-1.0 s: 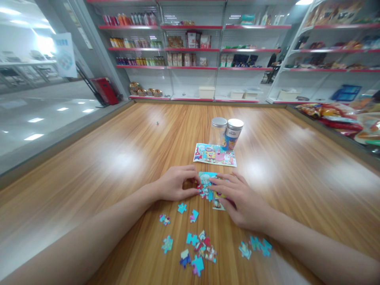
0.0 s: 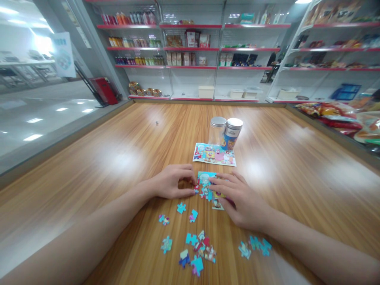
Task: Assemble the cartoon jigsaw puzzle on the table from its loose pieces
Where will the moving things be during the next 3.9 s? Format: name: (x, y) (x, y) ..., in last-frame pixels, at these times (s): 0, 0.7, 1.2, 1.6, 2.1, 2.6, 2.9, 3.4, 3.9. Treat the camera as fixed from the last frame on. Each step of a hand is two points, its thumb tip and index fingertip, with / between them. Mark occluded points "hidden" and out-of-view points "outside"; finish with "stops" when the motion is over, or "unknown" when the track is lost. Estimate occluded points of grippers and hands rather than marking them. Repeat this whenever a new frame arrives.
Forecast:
small red, white and blue puzzle piece: (196, 190) (194, 192) (193, 195) (193, 195) (193, 195) (193, 195) (194, 196) (190, 199) (190, 199)
red puzzle piece with pale edge: (204, 238) (204, 238) (204, 238) (209, 234) (213, 235) (213, 230) (214, 230) hidden hidden
left hand: (195, 194)/(196, 186) (195, 196)/(193, 191) (194, 189)/(200, 182) (193, 192)/(203, 188) (192, 189)/(202, 181) (192, 191)/(202, 182) (193, 196)/(201, 187) (193, 196)/(197, 194) (192, 189)/(198, 186)
right hand: (222, 198)/(208, 191) (220, 200)/(208, 191) (215, 231)/(202, 232) (215, 235)/(211, 240) (220, 233)/(203, 232) (214, 233)/(215, 228) (213, 233)/(216, 229) (206, 254)/(203, 238) (200, 252)/(204, 243)

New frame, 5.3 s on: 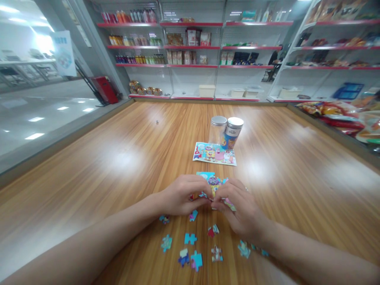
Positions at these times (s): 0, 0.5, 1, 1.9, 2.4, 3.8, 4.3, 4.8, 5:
dark red and turquoise puzzle piece: (211, 201) (194, 165) (198, 177) (197, 182) (199, 185) stops
left hand: (211, 203)/(212, 203) (195, 166)/(196, 164) (200, 175)/(201, 176) (199, 176)/(205, 177) (198, 188)/(202, 185) (198, 185)/(203, 187) (197, 186)/(201, 189) (198, 187)/(205, 187) (198, 187)/(205, 187)
right hand: (216, 200)/(217, 203) (214, 199)/(208, 191) (214, 200)/(208, 191) (214, 199)/(209, 191) (214, 199)/(209, 191) (219, 193)/(215, 196) (219, 195)/(215, 199) (220, 195)/(213, 196) (220, 195)/(213, 197)

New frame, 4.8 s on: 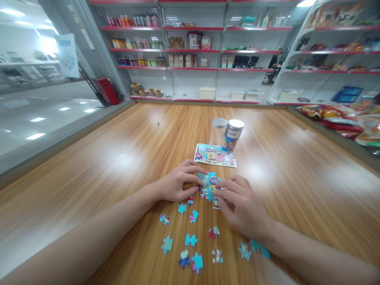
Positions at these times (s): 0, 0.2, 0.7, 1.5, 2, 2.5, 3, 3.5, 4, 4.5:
red puzzle piece with pale edge: (214, 232) (214, 232) (214, 232) (214, 232) (214, 232) (212, 229) (210, 220) (208, 218) (209, 218) (207, 209)
left hand: (198, 189)/(206, 188) (198, 189)/(205, 188) (198, 188)/(200, 190) (199, 188)/(200, 190) (198, 190)/(202, 192) (198, 182)/(198, 186) (199, 183)/(197, 188) (199, 182)/(198, 187) (198, 182)/(198, 186) (199, 183)/(202, 185)
right hand: (220, 196)/(213, 198) (220, 197)/(213, 198) (219, 197)/(213, 199) (219, 198)/(213, 199) (221, 200)/(214, 201) (214, 221)/(214, 222) (217, 217)/(212, 216) (215, 219)/(215, 220) (213, 218)/(215, 218) (213, 205)/(217, 211)

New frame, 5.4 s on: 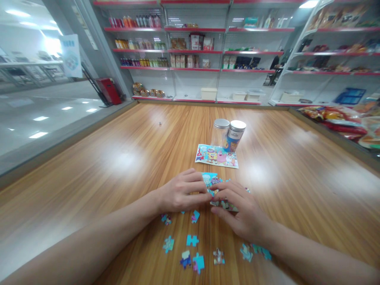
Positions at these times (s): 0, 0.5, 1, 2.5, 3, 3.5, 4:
red puzzle piece with pale edge: (210, 199) (204, 194) (203, 189) (208, 205) (208, 206) (208, 207) (209, 209)
left hand: (208, 201)/(211, 199) (204, 194)/(208, 193) (204, 186)/(198, 190) (207, 195)/(199, 200) (203, 191)/(211, 191) stops
right hand: (215, 207)/(216, 203) (217, 205)/(215, 199) (217, 205)/(213, 193) (217, 205)/(211, 193) (215, 210)/(211, 203) (215, 210)/(210, 206) (216, 214)/(214, 210)

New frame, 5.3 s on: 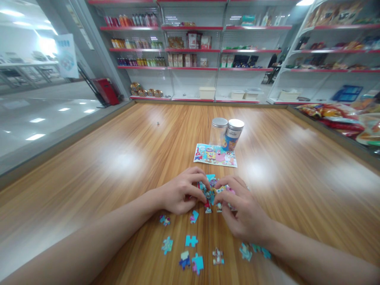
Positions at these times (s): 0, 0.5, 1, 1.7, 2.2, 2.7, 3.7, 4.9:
right hand: (226, 204)/(216, 204) (222, 210)/(212, 212) (223, 211)/(212, 216) (223, 212)/(211, 213) (221, 213)/(209, 214) (225, 208)/(215, 210) (224, 211)/(211, 212) (223, 210)/(215, 217)

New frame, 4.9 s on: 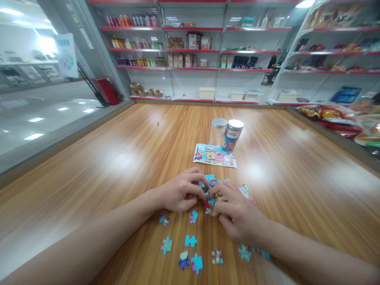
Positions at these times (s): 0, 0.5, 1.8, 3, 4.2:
right hand: (223, 211)/(215, 217) (222, 211)/(215, 217) (223, 203)/(215, 210) (221, 211)/(212, 218) (222, 202)/(215, 207)

